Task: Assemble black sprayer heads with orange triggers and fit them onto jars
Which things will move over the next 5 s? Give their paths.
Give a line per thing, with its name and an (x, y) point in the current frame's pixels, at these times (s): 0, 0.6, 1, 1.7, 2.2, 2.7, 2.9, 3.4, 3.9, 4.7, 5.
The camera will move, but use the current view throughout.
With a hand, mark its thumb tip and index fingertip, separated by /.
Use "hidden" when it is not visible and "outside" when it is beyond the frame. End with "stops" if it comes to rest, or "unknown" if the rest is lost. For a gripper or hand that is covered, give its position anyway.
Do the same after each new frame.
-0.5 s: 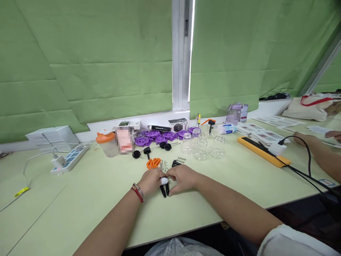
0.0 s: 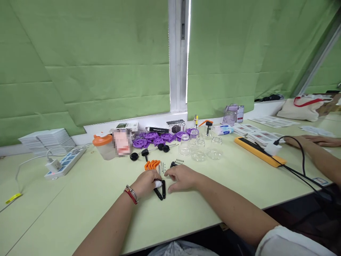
black sprayer tube: hidden (174, 168) (173, 170) (164, 173) stops
left hand: (159, 183)/(163, 183) (160, 181)/(161, 181) (161, 175)/(163, 176) (168, 175)/(168, 174) (169, 178)/(170, 176) (170, 179)/(171, 176) (170, 179)/(171, 176) (170, 180)/(171, 176) (170, 180)/(172, 177) (169, 178)/(169, 180) (169, 178)/(171, 177)
right hand: (169, 191)/(166, 177) (177, 173)/(179, 170) (176, 173)/(179, 172) (179, 159)/(177, 160) (177, 166)/(176, 165) (175, 160)/(173, 161) (176, 160)/(174, 161) (175, 160)/(173, 162) (175, 160)/(174, 163) (167, 168)/(164, 172) (167, 170)/(164, 173)

